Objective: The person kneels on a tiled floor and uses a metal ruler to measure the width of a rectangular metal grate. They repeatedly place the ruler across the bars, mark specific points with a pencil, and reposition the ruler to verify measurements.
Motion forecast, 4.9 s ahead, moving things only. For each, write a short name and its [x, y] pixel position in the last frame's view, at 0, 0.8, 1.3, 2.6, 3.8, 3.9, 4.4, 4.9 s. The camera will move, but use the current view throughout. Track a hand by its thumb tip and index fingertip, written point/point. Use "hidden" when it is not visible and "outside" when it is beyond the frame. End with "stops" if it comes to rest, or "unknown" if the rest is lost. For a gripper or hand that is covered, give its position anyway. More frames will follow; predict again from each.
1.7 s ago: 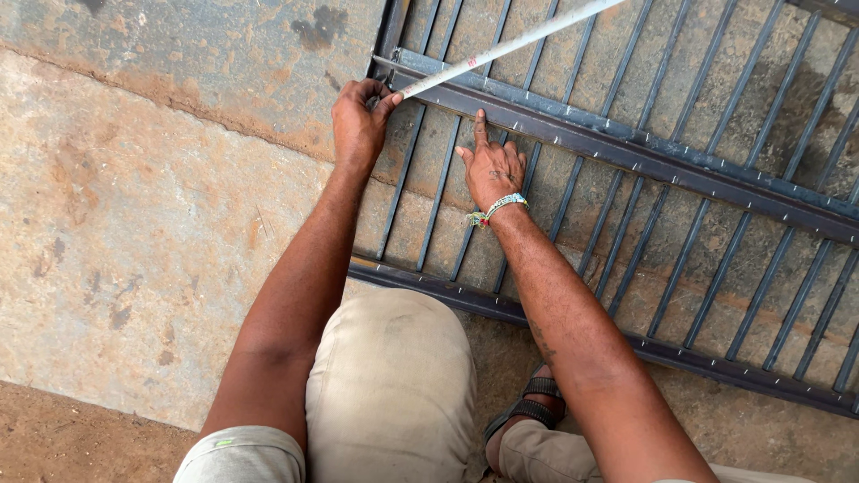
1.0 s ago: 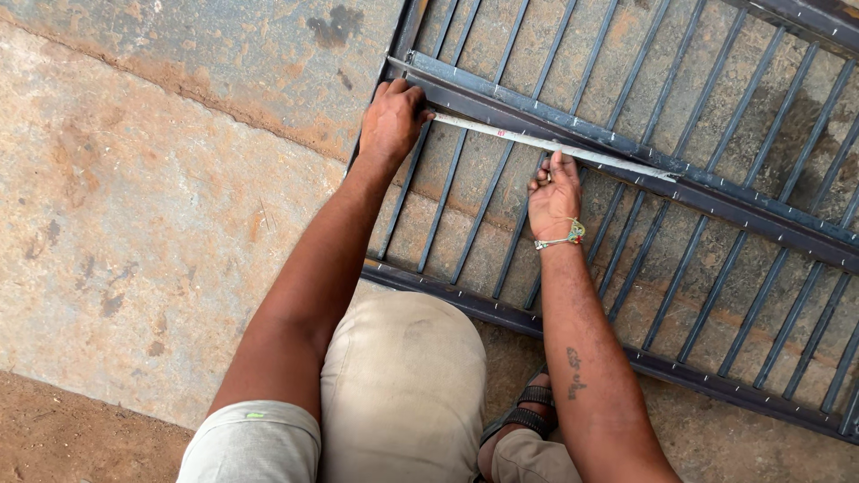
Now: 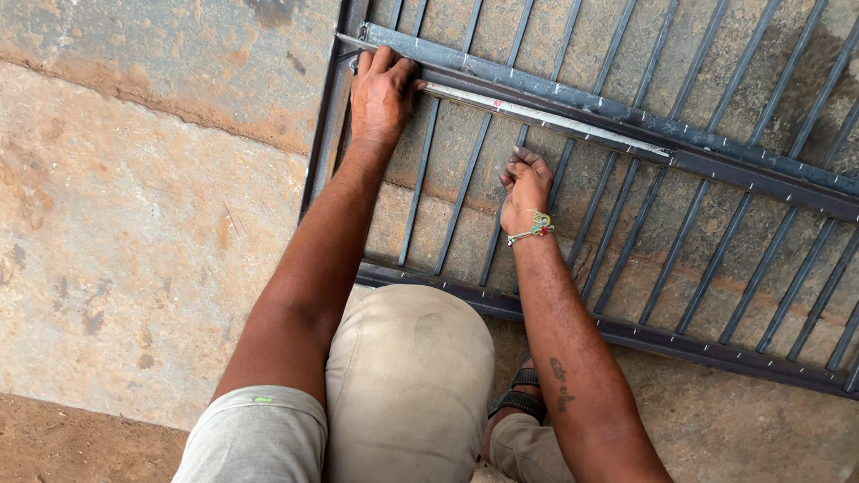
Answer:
steel tape measure: [530, 114] [517, 111] [515, 109] [511, 105] [439, 26] [342, 47] [305, 45] [306, 41]
small white chalk piece: [515, 150] [469, 127] [457, 102] [448, 93] [469, 104] [468, 99] [451, 92] [447, 90]
left hand: [424, 81]/[416, 66] [422, 83]/[412, 66] [421, 83]/[410, 68] [421, 83]/[409, 64] [329, 92]/[323, 93] [292, 105]/[287, 108] [281, 117]/[272, 121] [283, 114]/[274, 118]
right hand: [514, 161]/[516, 148] [471, 127]/[472, 126] [456, 102]/[460, 99] [446, 95]/[454, 101] [470, 105]/[475, 105] [470, 101]/[474, 101] [456, 94]/[461, 93] [450, 91]/[455, 90]

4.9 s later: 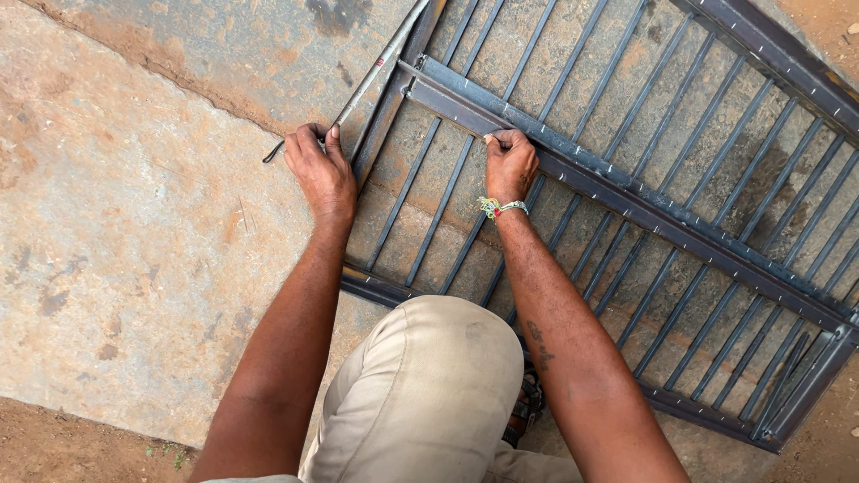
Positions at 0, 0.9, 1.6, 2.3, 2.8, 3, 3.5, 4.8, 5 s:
steel tape measure: [374, 68] [388, 62] [392, 59] [441, 57] [493, 135] [496, 128] [504, 135] stops
small white chalk piece: [486, 137] [478, 150] [485, 163] [492, 175] [517, 189] [510, 184] [491, 183] [507, 166] [511, 164]
left hand: [335, 130]/[324, 131] [337, 127]/[325, 129] [341, 123]/[328, 127] [345, 119]/[335, 119] [409, 87]/[404, 62] [413, 79]/[409, 56] [427, 87]/[418, 70] [421, 87]/[405, 66] [423, 88]/[406, 67]
right hand: [488, 138]/[493, 138] [478, 152]/[484, 149] [453, 175]/[466, 114] [490, 173]/[488, 164] [518, 190]/[518, 179] [510, 183]/[509, 176] [492, 184]/[489, 178] [509, 166]/[520, 154] [512, 166]/[519, 157]

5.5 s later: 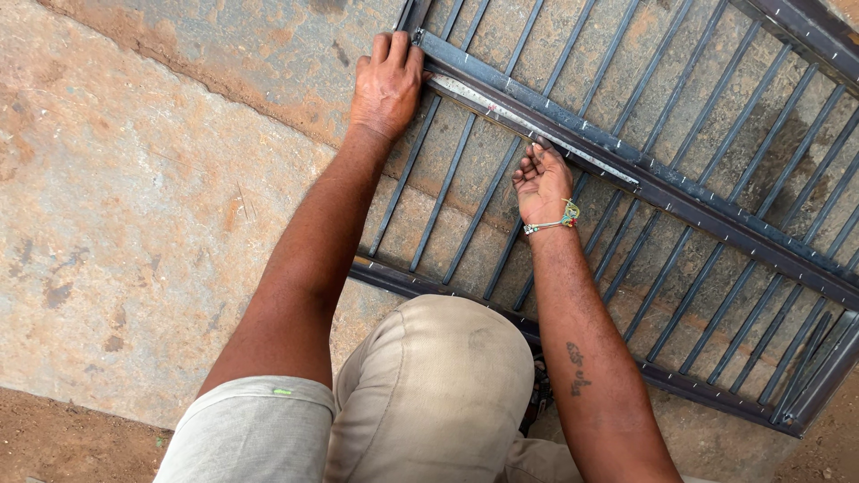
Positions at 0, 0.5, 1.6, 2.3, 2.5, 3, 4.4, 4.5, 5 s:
small white chalk piece: [534, 145] [525, 151] [490, 146] [493, 142] [474, 129] [454, 101] [457, 97] stops
right hand: [540, 146]/[542, 143] [528, 152]/[529, 152] [492, 148]/[498, 135] [494, 142]/[499, 135] [476, 131]/[479, 126] [453, 100]/[460, 102] stops

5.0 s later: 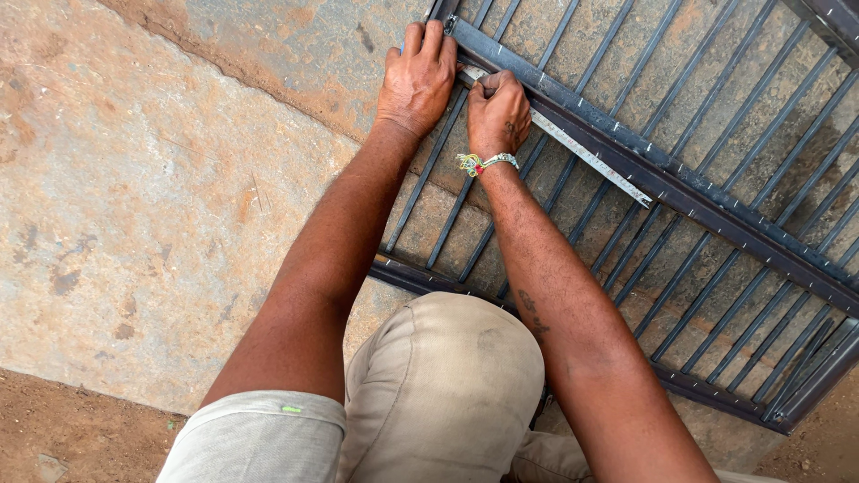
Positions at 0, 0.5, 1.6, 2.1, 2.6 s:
steel tape measure: [542, 123] [538, 115] outside [661, 292] [496, 386]
small white chalk piece: [478, 81] [486, 189] hidden hidden hidden
left hand: [451, 64]/[439, 45] [461, 63]/[440, 38] [342, 107]/[332, 95] [698, 335]/[668, 283] [522, 411]/[498, 384]
right hand: [474, 87]/[482, 89] [488, 191]/[493, 190] outside outside [644, 338]/[625, 335]

